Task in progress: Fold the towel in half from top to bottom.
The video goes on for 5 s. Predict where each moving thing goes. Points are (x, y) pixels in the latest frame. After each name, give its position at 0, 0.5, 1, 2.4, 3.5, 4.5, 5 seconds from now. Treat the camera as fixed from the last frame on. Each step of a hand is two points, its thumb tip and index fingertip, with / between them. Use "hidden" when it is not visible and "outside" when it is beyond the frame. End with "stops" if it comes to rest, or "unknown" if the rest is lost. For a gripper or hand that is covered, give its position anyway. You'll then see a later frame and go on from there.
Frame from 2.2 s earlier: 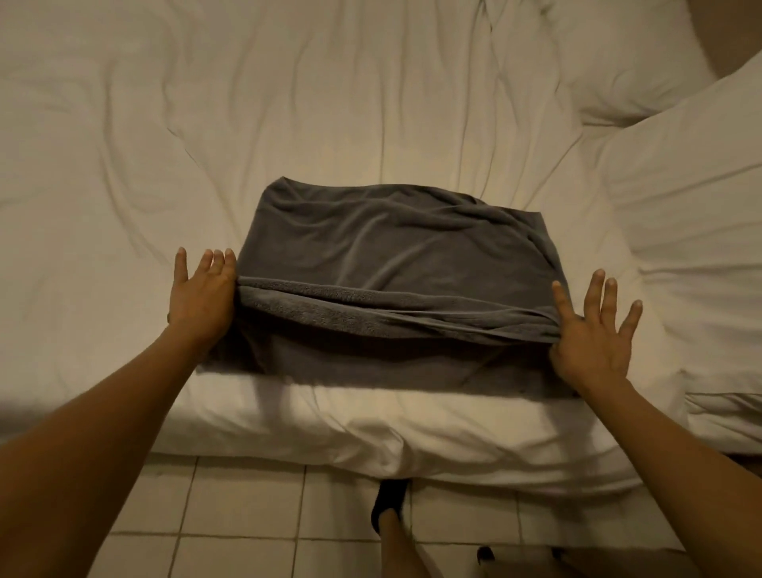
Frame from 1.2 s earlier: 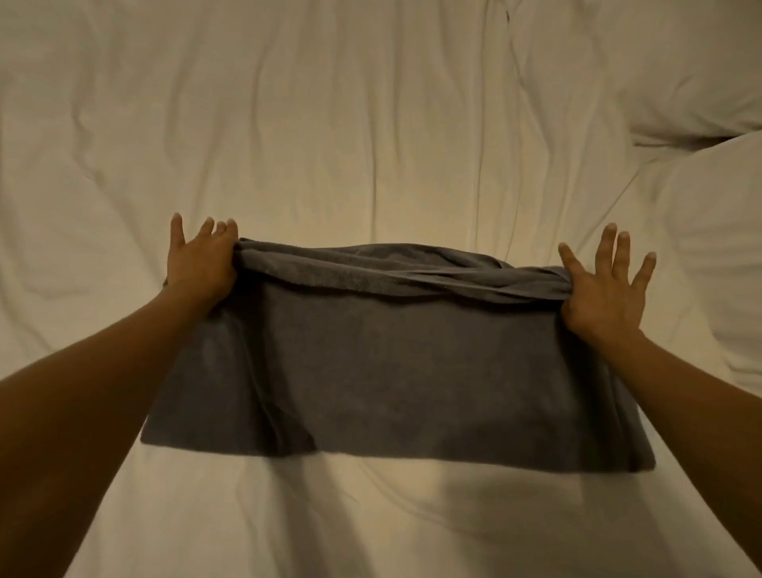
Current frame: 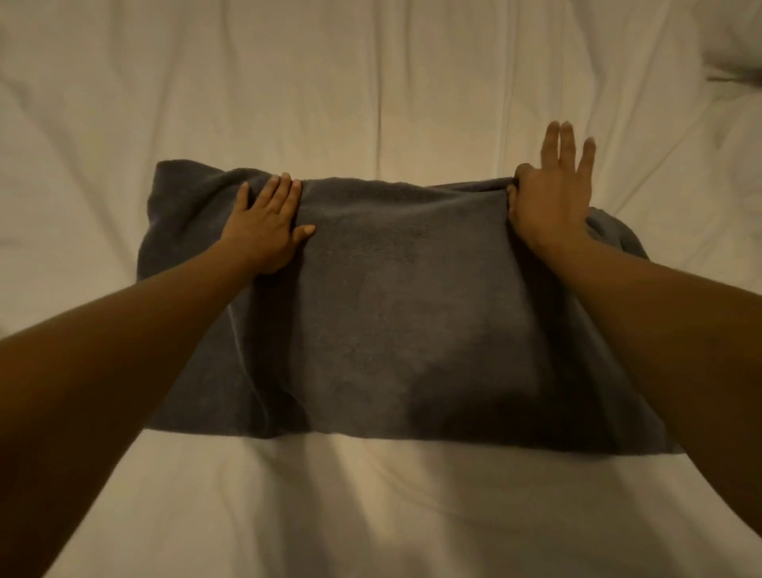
gray towel: (402, 310) (422, 308) (384, 315) (389, 312) (575, 339) (565, 331) (591, 335)
left hand: (313, 223)/(297, 178) (286, 256)/(271, 211) (120, 244)/(146, 191) (187, 190)/(222, 152) (674, 213)/(745, 187) (659, 232)/(651, 222) (705, 243)/(704, 206)
right hand: (512, 182)/(529, 174) (424, 263)/(443, 225) (240, 364)/(280, 314) (186, 388)/(249, 343) (651, 416)/(722, 398) (675, 370)/(683, 368) (686, 360)/(727, 338)

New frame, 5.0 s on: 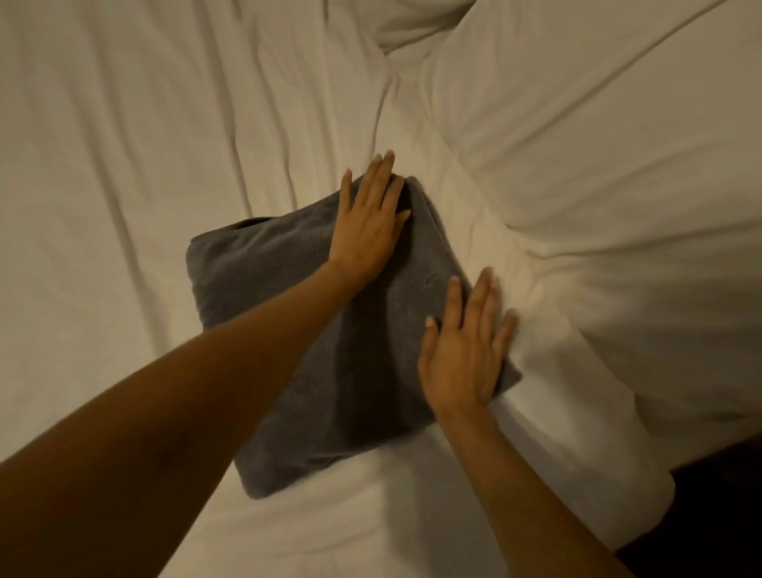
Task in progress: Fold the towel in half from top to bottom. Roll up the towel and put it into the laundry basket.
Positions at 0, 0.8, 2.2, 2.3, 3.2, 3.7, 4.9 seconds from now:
gray towel: (351, 334) (357, 328) (110, 457) (53, 487) (118, 437) (148, 431) (148, 434)
left hand: (405, 210)/(397, 177) (229, 307)/(248, 267) outside/(8, 397) outside (147, 353)/(181, 324) (151, 375)/(164, 312) outside/(167, 528)
right hand: (436, 318)/(462, 282) (253, 440)/(296, 389) outside outside (175, 524)/(231, 490) (191, 482)/(236, 437) (269, 514)/(225, 480)

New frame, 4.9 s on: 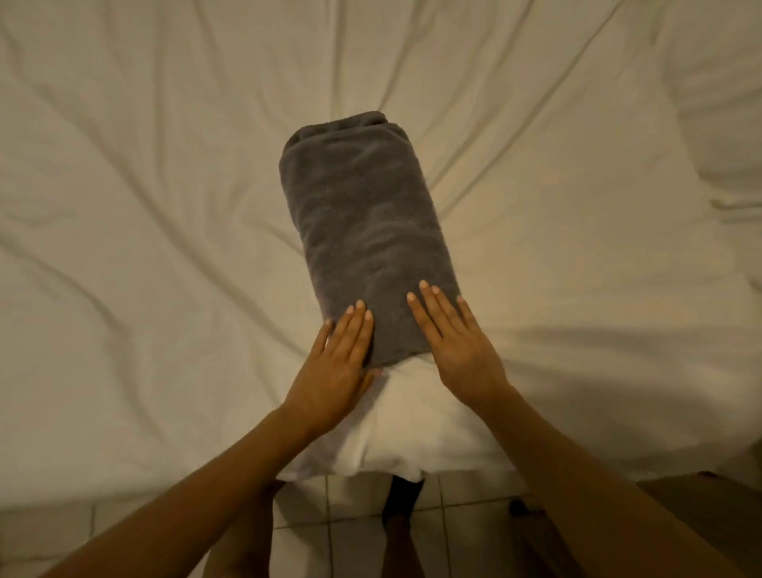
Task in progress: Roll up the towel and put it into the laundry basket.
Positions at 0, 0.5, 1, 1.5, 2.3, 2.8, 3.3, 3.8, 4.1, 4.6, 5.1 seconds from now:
gray towel: (369, 238) (367, 226) (364, 220) (362, 226) (348, 230) (294, 280) outside outside outside outside outside
left hand: (377, 365)/(361, 316) (390, 333)/(361, 290) (387, 313)/(360, 279) (380, 314)/(352, 269) (351, 314)/(324, 265) (269, 380)/(206, 270) outside unknown
right hand: (440, 334)/(420, 294) (415, 322)/(409, 263) (426, 298)/(416, 254) (394, 335)/(409, 264) (394, 319)/(393, 265) (368, 362)/(360, 233) outside outside outside outside outside

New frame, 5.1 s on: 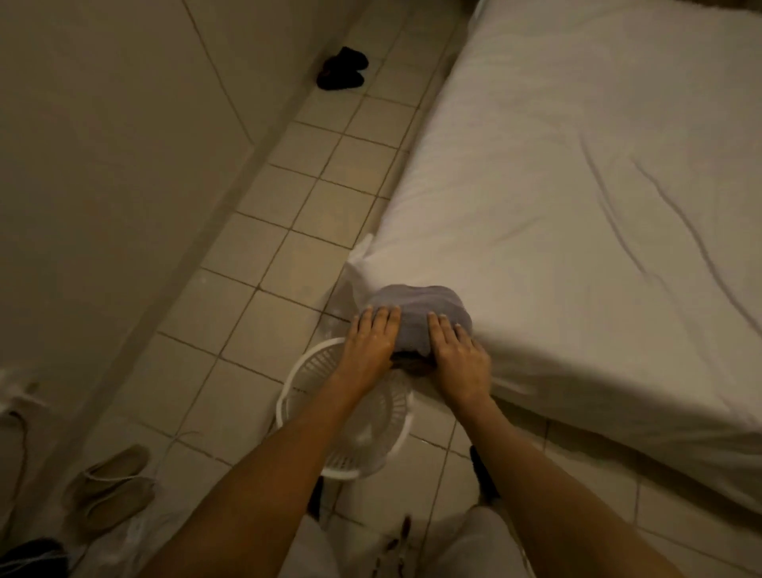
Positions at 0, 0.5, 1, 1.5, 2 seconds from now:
gray towel: (413, 324) (336, 414) (331, 422) (347, 399) (341, 408)
left hand: (390, 380)/(384, 326) (311, 429)/(326, 377) (297, 459)/(316, 409) (321, 414)/(336, 388) (321, 424)/(335, 397)
right hand: (420, 366)/(435, 321) (333, 454)/(363, 408) (323, 458)/(350, 423) (344, 425)/(362, 400) (337, 436)/(352, 413)

